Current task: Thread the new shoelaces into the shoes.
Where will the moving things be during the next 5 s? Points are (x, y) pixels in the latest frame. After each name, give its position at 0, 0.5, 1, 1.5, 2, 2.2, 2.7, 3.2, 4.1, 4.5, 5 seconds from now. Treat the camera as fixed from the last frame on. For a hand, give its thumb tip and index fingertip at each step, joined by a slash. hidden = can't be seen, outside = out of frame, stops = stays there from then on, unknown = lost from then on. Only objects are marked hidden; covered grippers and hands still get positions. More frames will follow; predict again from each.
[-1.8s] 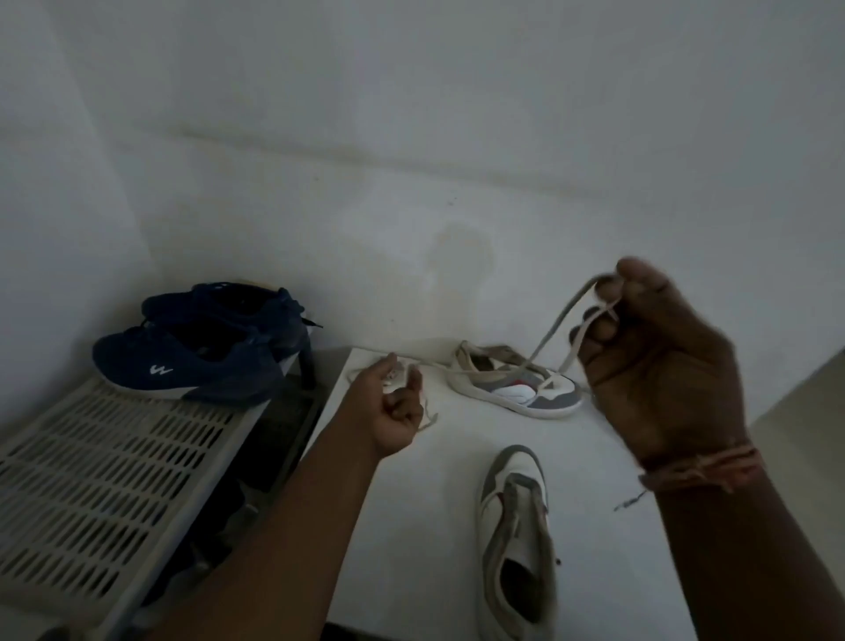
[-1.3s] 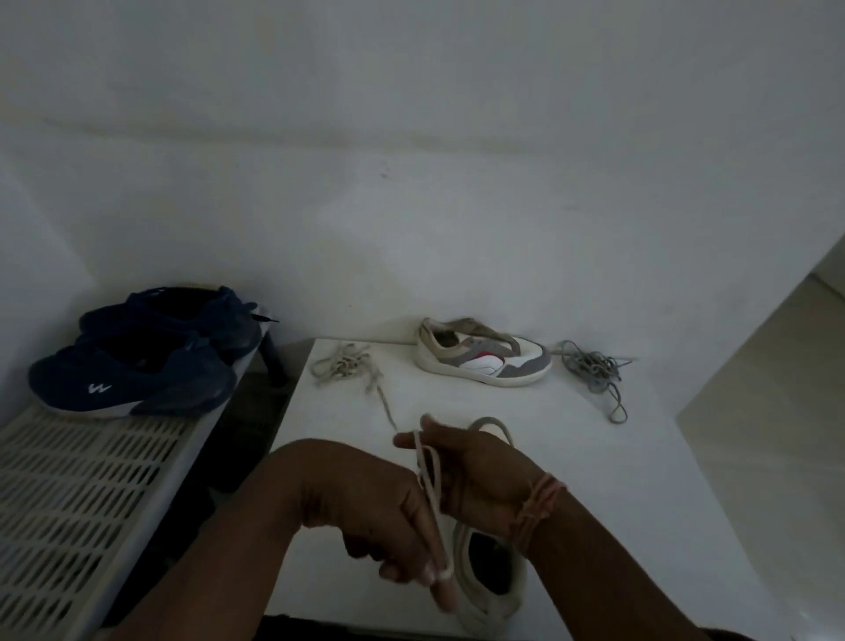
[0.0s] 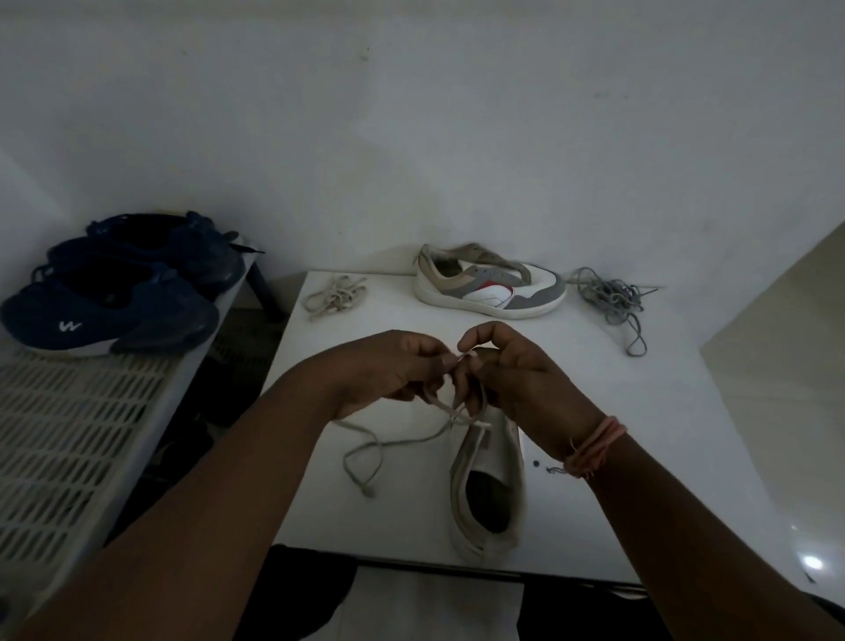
white and grey sneaker: (486, 465) (486, 465) (488, 452) (502, 464) (506, 467) (506, 465) (509, 466) (509, 466) (507, 473) (494, 475) (494, 471)
beige shoelace: (416, 434) (407, 436) (342, 385) (340, 395) (341, 407) (341, 407) (357, 422) (355, 422) (371, 428) (374, 430) (502, 400)
left hand: (458, 361)/(457, 380) (403, 328)/(420, 331) (446, 343)/(464, 355) (454, 386)/(458, 399) (466, 397)/(468, 395) (469, 400)/(471, 396) (476, 401)/(479, 398) (477, 399)/(463, 384) (475, 421)/(464, 421) (469, 416)/(478, 413) (465, 419)/(455, 397)
right hand: (472, 361)/(459, 349) (488, 373)/(474, 332) (493, 379)/(495, 384) (512, 421)/(494, 402) (512, 424)/(489, 408) (507, 422)/(488, 408) (494, 420)/(489, 411) (493, 422)/(482, 412) (501, 416)/(490, 396) (484, 404)/(486, 403) (665, 371)/(683, 363)

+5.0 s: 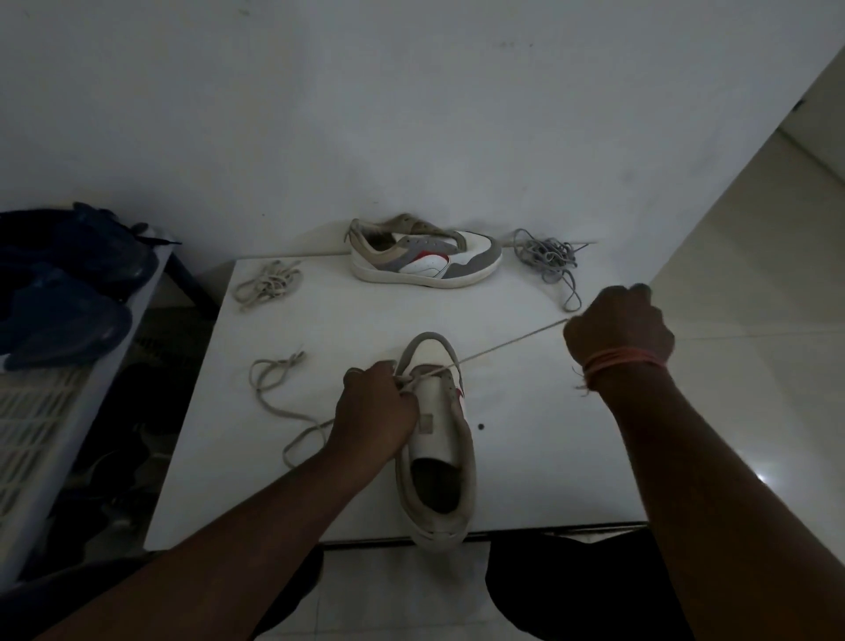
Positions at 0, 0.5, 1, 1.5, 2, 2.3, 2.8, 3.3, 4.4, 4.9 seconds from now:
white and grey sneaker: (434, 439) (435, 441) (438, 428) (439, 435) (440, 428) (436, 424) (436, 424) (440, 424) (419, 431) (418, 434)
beige shoelace: (442, 369) (306, 420) (454, 358) (527, 361) (447, 350) (387, 337) (370, 322) (442, 358) (396, 350) (406, 359)
left hand: (404, 392)/(395, 371) (413, 379)/(406, 376) (406, 387)/(395, 385) (412, 379)/(393, 406) (428, 372)/(383, 409) (285, 193)/(285, 213) (301, 234)/(309, 237) (445, 395)/(416, 333) (362, 307)/(372, 313) (427, 390)/(380, 363)
right hand: (591, 320)/(608, 311) (426, 367)/(431, 369) (586, 326)/(601, 315) (433, 363)/(436, 361) (476, 323)/(473, 325) (475, 319)/(478, 325) (464, 317)/(464, 324) (462, 341)/(463, 349) (498, 301)/(487, 308) (448, 365)/(438, 364)

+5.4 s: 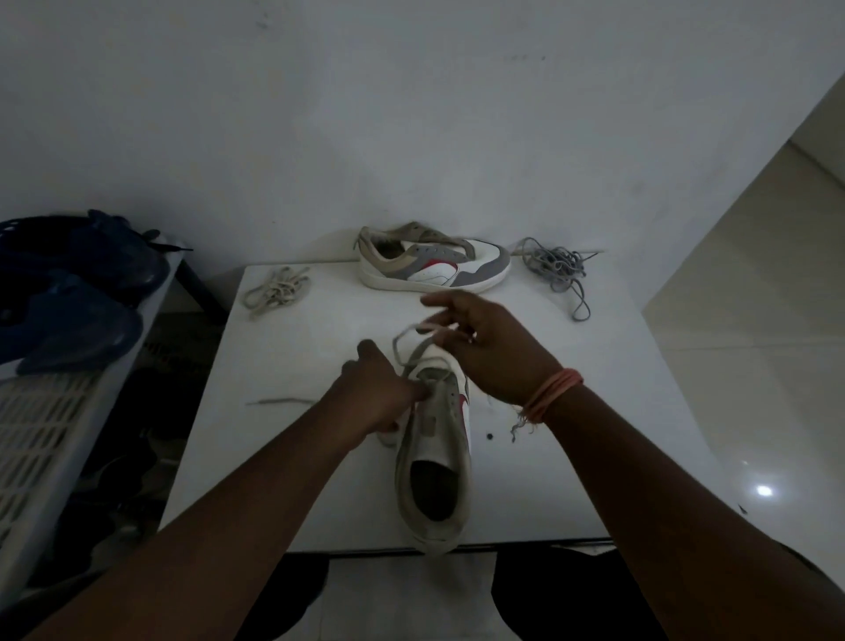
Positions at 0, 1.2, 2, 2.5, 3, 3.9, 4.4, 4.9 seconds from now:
beige shoelace: (403, 341) (435, 370) (344, 411) (345, 414) (337, 414) (340, 413) (440, 381) (437, 378)
left hand: (441, 391)/(373, 344) (426, 367)/(431, 364) (445, 383)/(445, 380) (426, 386)/(432, 384) (428, 384)/(428, 385) (431, 385)/(431, 390) (427, 387)/(397, 385) (423, 405)/(383, 404)
right hand: (439, 335)/(425, 310) (452, 377)/(468, 373) (457, 395)/(451, 392) (455, 402)/(447, 389) (446, 407)/(441, 398) (439, 397)/(446, 402) (532, 299)/(545, 301) (478, 366)/(472, 367)

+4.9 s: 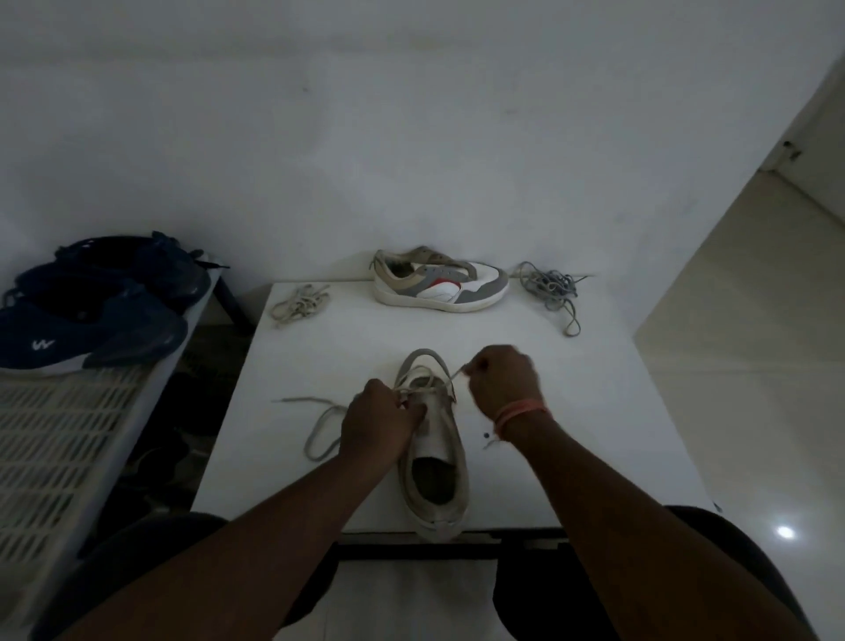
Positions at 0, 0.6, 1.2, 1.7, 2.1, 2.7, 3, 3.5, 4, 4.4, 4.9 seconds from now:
beige shoelace: (438, 379) (433, 385) (445, 360) (446, 365) (398, 370) (380, 430) (379, 428) (422, 387) (417, 388) (413, 393) (389, 382)
left hand: (425, 402)/(390, 402) (418, 394)/(397, 390) (437, 378)/(439, 370) (412, 359)/(414, 388) (375, 371)/(396, 380) (399, 365)/(420, 359) (388, 323)/(421, 340) (435, 407)/(411, 408) (406, 401)/(418, 394) (406, 393)/(412, 397) (327, 325)/(327, 316)
right hand: (475, 369)/(470, 370) (459, 385)/(450, 374) (461, 322)/(448, 339) (529, 310)/(525, 308) (452, 354)/(461, 343) (398, 383)/(388, 376) (404, 371)/(399, 362) (464, 352)/(463, 360) (428, 385)/(432, 397) (426, 388)/(425, 396) (438, 396)/(454, 393)

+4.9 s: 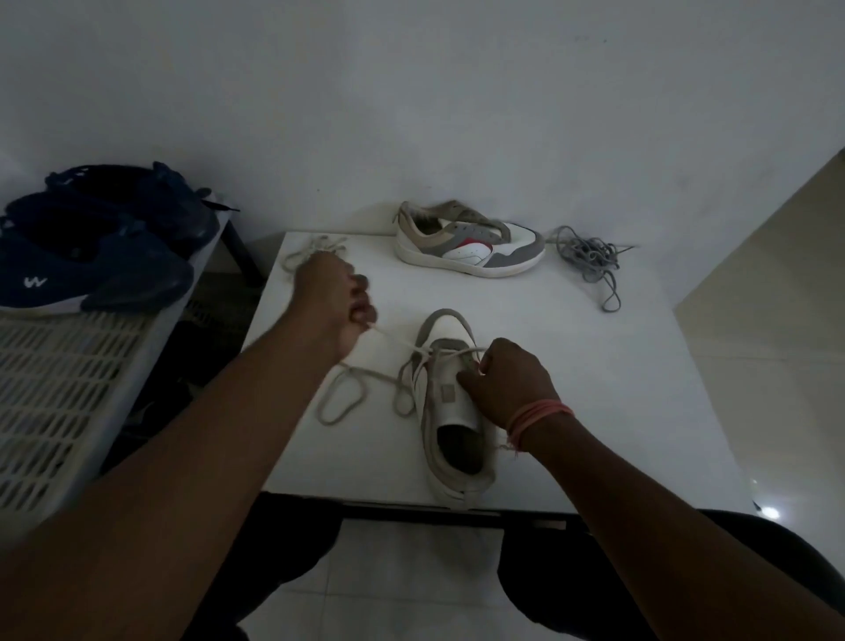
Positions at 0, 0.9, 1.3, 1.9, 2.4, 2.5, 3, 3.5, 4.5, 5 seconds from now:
beige shoelace: (416, 350) (411, 367) (424, 353) (419, 339) (421, 358) (426, 350) (386, 334) (418, 326) (423, 342) (398, 409)
left hand: (350, 283)/(351, 273) (447, 328)/(427, 362) (429, 327)/(390, 338) (371, 289)/(386, 326) (386, 349)/(398, 335) (412, 350)/(423, 326) (431, 248)/(452, 248) (344, 267)/(340, 249) (405, 283)/(415, 291) (475, 330)/(485, 311)
right hand: (466, 368)/(483, 366) (481, 362)/(490, 364) (499, 364)/(503, 364) (489, 360)/(497, 362) (460, 353)/(465, 336) (457, 350)/(464, 334) (455, 289)/(440, 312) (558, 241)/(553, 270) (485, 322)/(478, 332) (482, 338)/(481, 326)

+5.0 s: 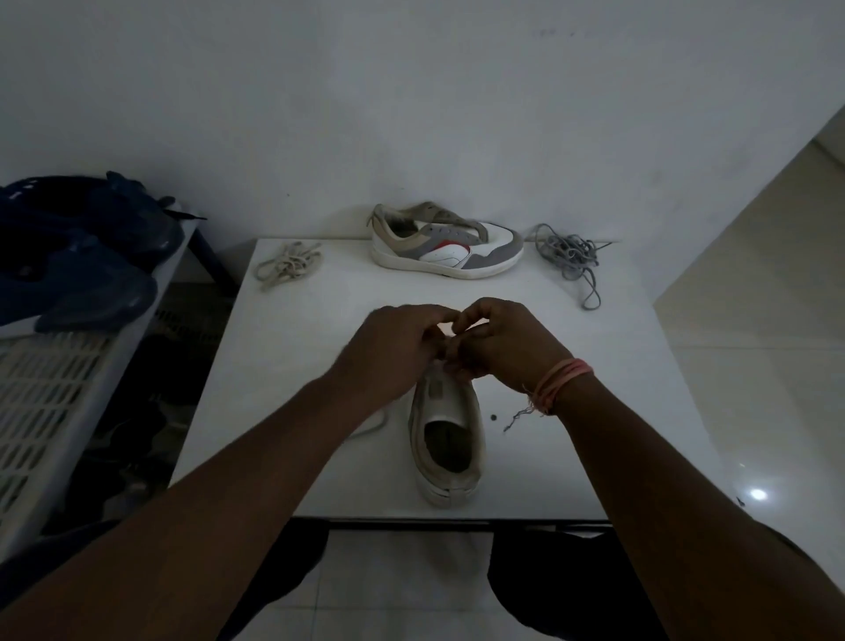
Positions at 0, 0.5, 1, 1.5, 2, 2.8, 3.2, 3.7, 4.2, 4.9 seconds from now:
white and grey sneaker: (445, 410) (447, 405) (448, 406) (447, 407) (451, 403) (452, 401) stops
beige shoelace: (374, 423) (345, 372) (347, 373) (344, 374) (452, 352) (480, 358) (479, 356) (481, 350) (482, 351) (481, 358)
left hand: (450, 339)/(460, 318) (447, 351)/(439, 356) (445, 351)/(441, 358) (454, 351)/(444, 347) (458, 388)/(416, 378) (438, 377)/(416, 386) (431, 373)/(424, 379) (426, 373)/(424, 377) (426, 373)/(425, 377) (432, 380)/(422, 382)
right hand: (458, 346)/(456, 334) (473, 360)/(464, 363) (460, 362)/(459, 361) (463, 357)/(460, 366) (496, 343)/(500, 339) (566, 363)/(563, 362) (511, 352)/(513, 358) (542, 350)/(543, 349) (541, 348)/(544, 351) (504, 370)/(517, 375)

